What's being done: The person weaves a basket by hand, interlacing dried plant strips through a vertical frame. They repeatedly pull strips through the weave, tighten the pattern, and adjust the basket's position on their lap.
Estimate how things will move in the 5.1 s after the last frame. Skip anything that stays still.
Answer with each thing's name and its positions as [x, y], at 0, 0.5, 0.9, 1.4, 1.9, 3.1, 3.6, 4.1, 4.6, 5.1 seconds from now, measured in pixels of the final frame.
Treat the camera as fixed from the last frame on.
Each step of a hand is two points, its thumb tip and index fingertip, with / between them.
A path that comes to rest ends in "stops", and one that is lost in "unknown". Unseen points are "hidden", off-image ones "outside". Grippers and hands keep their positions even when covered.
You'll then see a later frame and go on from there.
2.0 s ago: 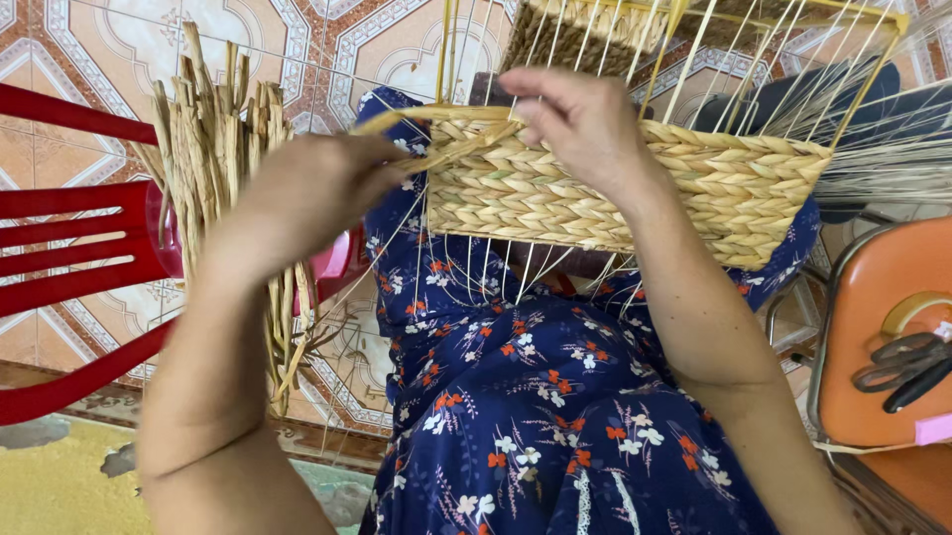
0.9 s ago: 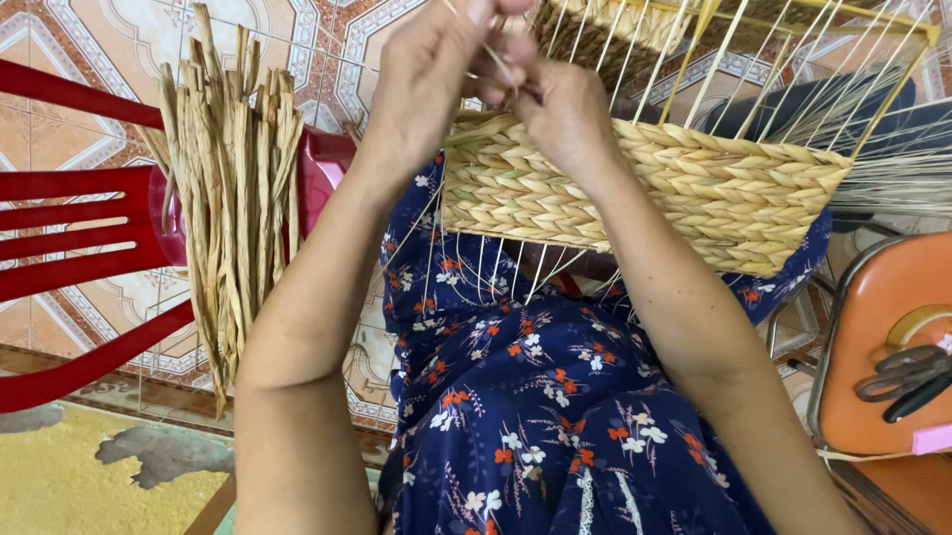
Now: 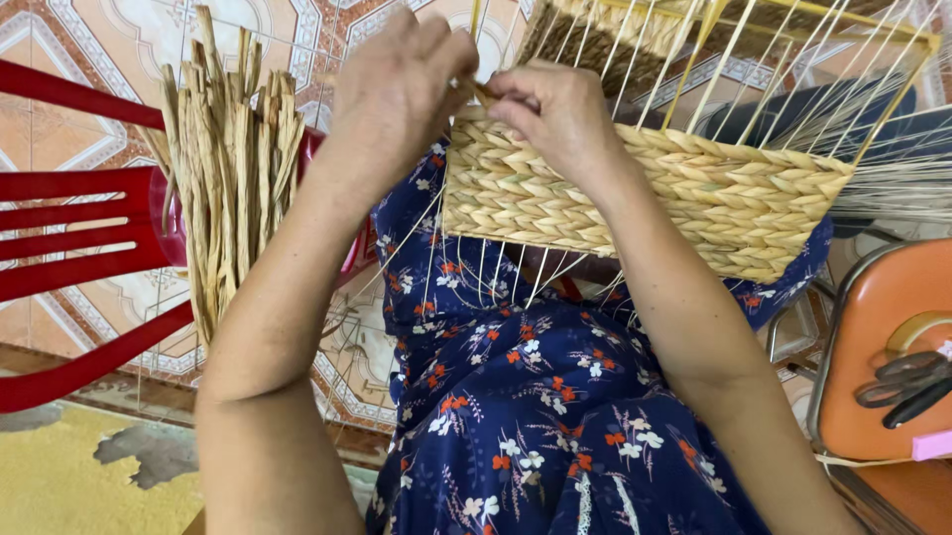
narrow dried plant strip: [479, 92] [477, 13] [431, 146] [462, 133] [436, 107] [406, 99] [381, 52] [402, 40] [381, 49] [360, 51]
short dried plant strip: [488, 116] [483, 107] [411, 9] [455, 105] [450, 102] [432, 137] [436, 127] [446, 97] [455, 68] [465, 40]
left hand: [468, 80]/[453, 58] [496, 17]/[497, 39] [439, 30]/[479, 17] [444, 99]/[439, 75] [412, 85]/[405, 77] [365, 69]/[381, 57] [414, 117]/[388, 110] [441, 110]/[432, 105] [445, 100]/[433, 83] [454, 102]/[459, 73]
right hand: [493, 107]/[493, 103] [512, 91]/[517, 71] [500, 85]/[502, 85] [497, 78]/[494, 67] [464, 118]/[460, 94] [484, 45]/[477, 34] [428, 78]/[434, 71] [436, 68]/[436, 62] [448, 44]/[446, 30] [492, 76]/[500, 40]

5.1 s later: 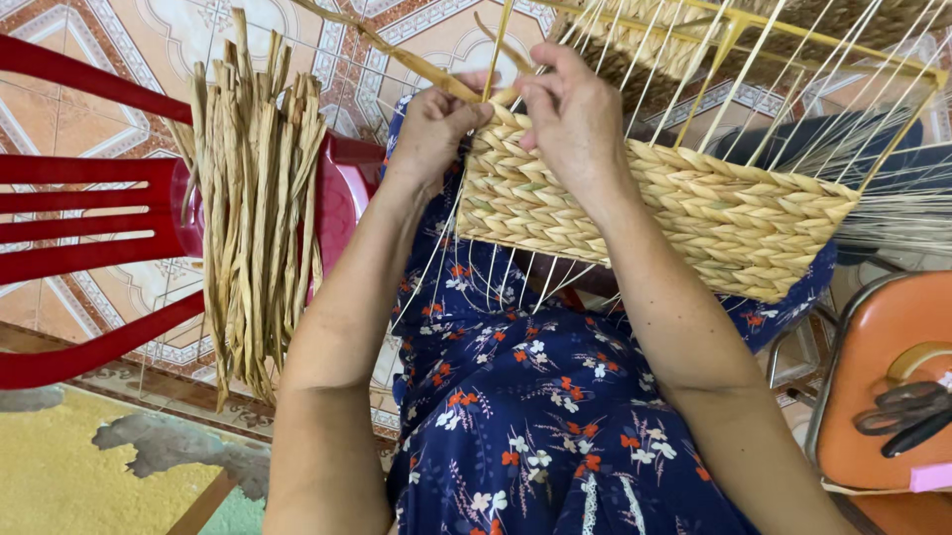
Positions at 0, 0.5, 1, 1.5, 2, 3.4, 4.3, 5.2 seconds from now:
narrow dried plant strip: [402, 56] [412, 54] [513, 188] [493, 276] stops
short dried plant strip: [506, 52] [522, 75] [513, 82] [504, 90] [561, 122] hidden hidden hidden
left hand: [488, 111]/[495, 83] [486, 112]/[490, 80] [488, 120]/[498, 107] [495, 107]/[493, 105] [518, 104]/[522, 109] [472, 135]/[493, 135] [512, 311]/[533, 281] [504, 315]/[540, 263]
right hand: [530, 88]/[539, 54] [521, 90]/[529, 32] [525, 242]/[517, 239] [533, 105]/[527, 82] [567, 136]/[586, 124] [798, 244]/[845, 221] [573, 332]/[552, 303] [560, 335]/[535, 302]

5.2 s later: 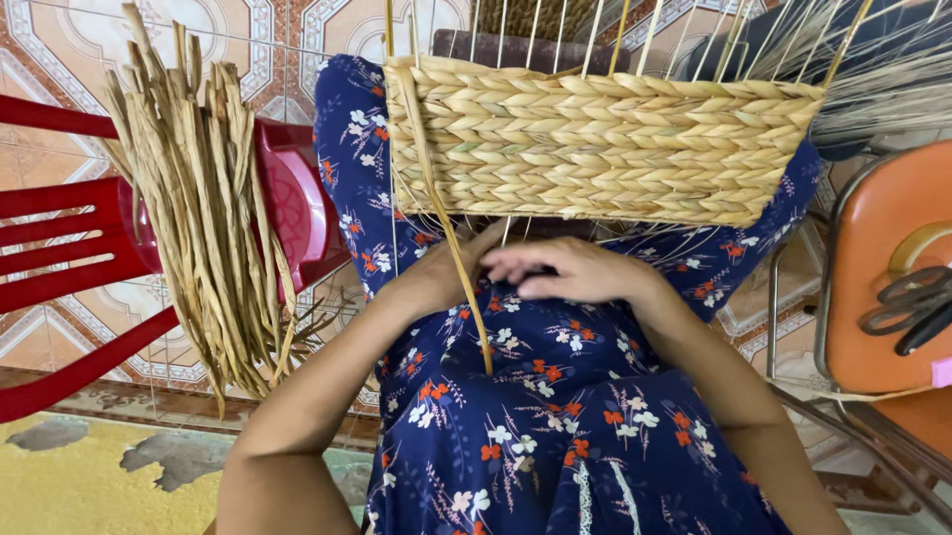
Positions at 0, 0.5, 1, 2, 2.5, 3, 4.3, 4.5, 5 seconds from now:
narrow dried plant strip: [443, 220] [443, 220] [443, 220] [443, 220] [443, 220] [443, 220] [428, 209] [515, 217] [561, 54]
long wide dried plant strip: hidden hidden hidden [501, 152] [579, 140] [660, 128] [628, 115] [653, 122] [532, 104]
left hand: [476, 276]/[503, 216] [343, 146]/[355, 141] [265, 103]/[264, 87] [471, 173]/[470, 138] [419, 45]/[412, 31] [421, 50]/[400, 41] [428, 34]/[421, 13] [437, 41]/[442, 33] [438, 35]/[434, 35]
right hand: [532, 285]/[503, 257] [568, 287]/[551, 272] [602, 356]/[559, 347] [560, 122]/[552, 100] [670, 143]/[664, 101] [496, 72]/[491, 68] [460, 163]/[428, 167] [526, 101]/[512, 107] [484, 5]/outside

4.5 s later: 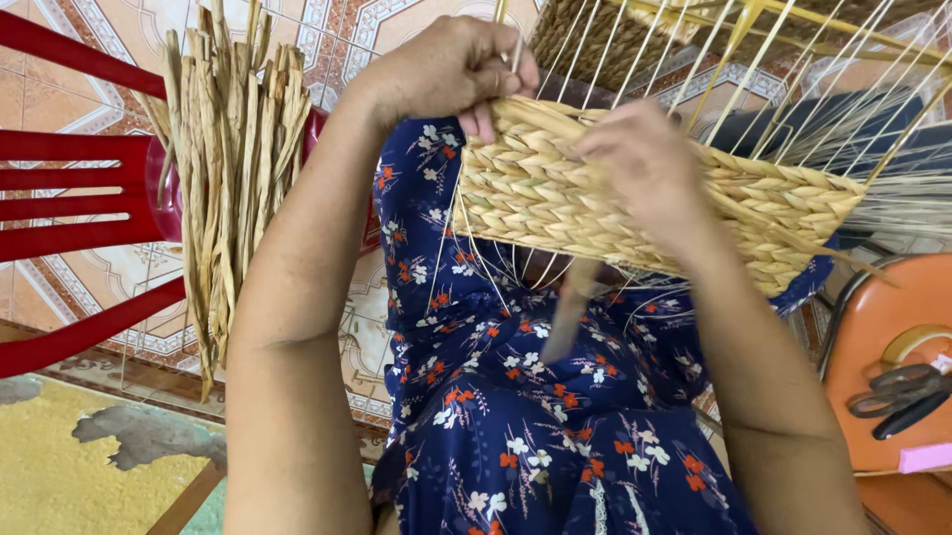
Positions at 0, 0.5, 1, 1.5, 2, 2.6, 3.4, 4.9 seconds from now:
narrow dried plant strip: [583, 267] [665, 132] [599, 97] [603, 115] [615, 130] [633, 153] [633, 153] [629, 106]
long wide dried plant strip: [714, 198] [601, 159] [623, 200] [613, 192] [777, 132] [619, 31] [662, 139] [644, 178]
left hand: [522, 84]/[527, 77] [526, 80]/[522, 79] [537, 85]/[540, 88] [521, 43]/[518, 34] [552, 103]/[549, 99] [543, 83]/[541, 72] [558, 39]/[564, 49] [585, 91]/[590, 86]
right hand: [593, 154]/[578, 156] [573, 60]/[558, 44] [611, 101]/[611, 80] [607, 142]/[625, 132] [612, 121]/[627, 109] [626, 55]/[618, 52] [656, 128]/[676, 125] [632, 96]/[634, 84]

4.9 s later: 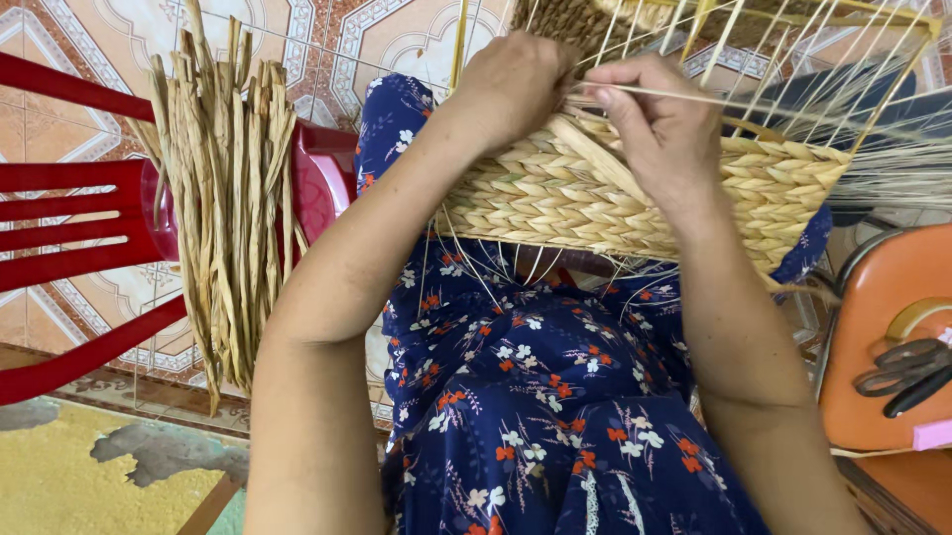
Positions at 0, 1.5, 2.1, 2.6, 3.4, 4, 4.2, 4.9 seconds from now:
narrow dried plant strip: [589, 103] [609, 151] [609, 151] [599, 139] [689, 66] [648, 128] [652, 140] [668, 191]
long wide dried plant strip: [617, 172] [624, 43] [734, 152] [747, 161] [704, 274] stops
left hand: [557, 90]/[560, 84] [566, 90]/[564, 91] [594, 96]/[599, 106] [585, 78]/[582, 64] [592, 108]/[584, 105] [611, 106]/[615, 114] [609, 81]/[618, 70] [426, 141]/[434, 144]
right hand: [598, 92]/[599, 80] [621, 66]/[616, 63] [650, 141]/[673, 132] [580, 155]/[617, 129] [629, 74]/[622, 67] [656, 135]/[670, 131] [653, 141]/[669, 144] [794, 195]/[831, 171]

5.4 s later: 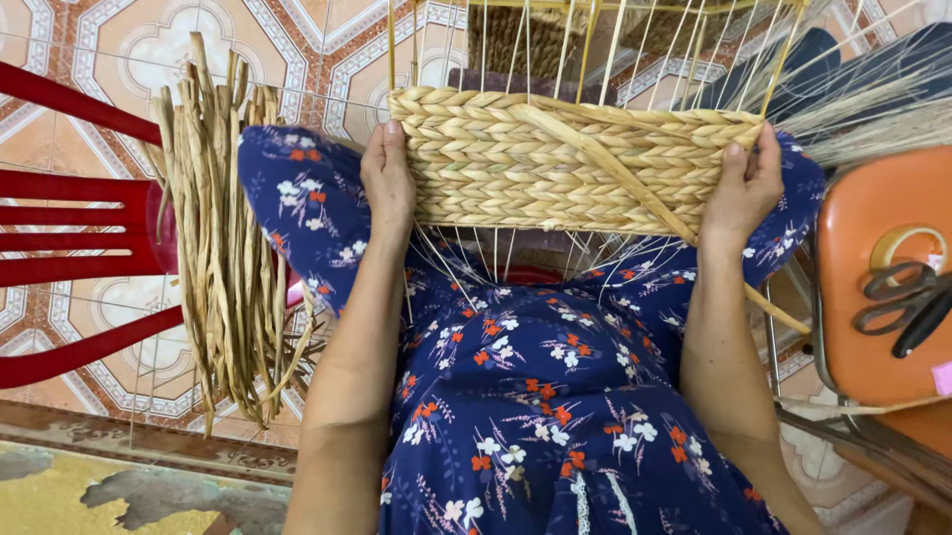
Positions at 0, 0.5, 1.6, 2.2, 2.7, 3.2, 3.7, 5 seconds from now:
narrow dried plant strip: [602, 122] [602, 122] [602, 122] [602, 122] [602, 122] [602, 122] [602, 122] [616, 71]
long wide dried plant strip: [657, 205] [657, 205] [657, 205] [600, 157] [708, 18] [689, 30] [693, 146] [628, 139]
left hand: [392, 122]/[407, 143] [389, 130]/[410, 141] [424, 88]/[408, 70] [531, 74]/[535, 54] [564, 94]/[550, 100] [559, 93]/[554, 97] [574, 77]/[577, 85] [585, 99]/[583, 104]
right hand: [735, 148]/[764, 121] [730, 155]/[754, 123] [733, 155]/[753, 121] [584, 162]/[600, 148] [604, 80]/[599, 71] [613, 81]/[602, 75] [639, 138]/[654, 131] [631, 75]/[632, 65]

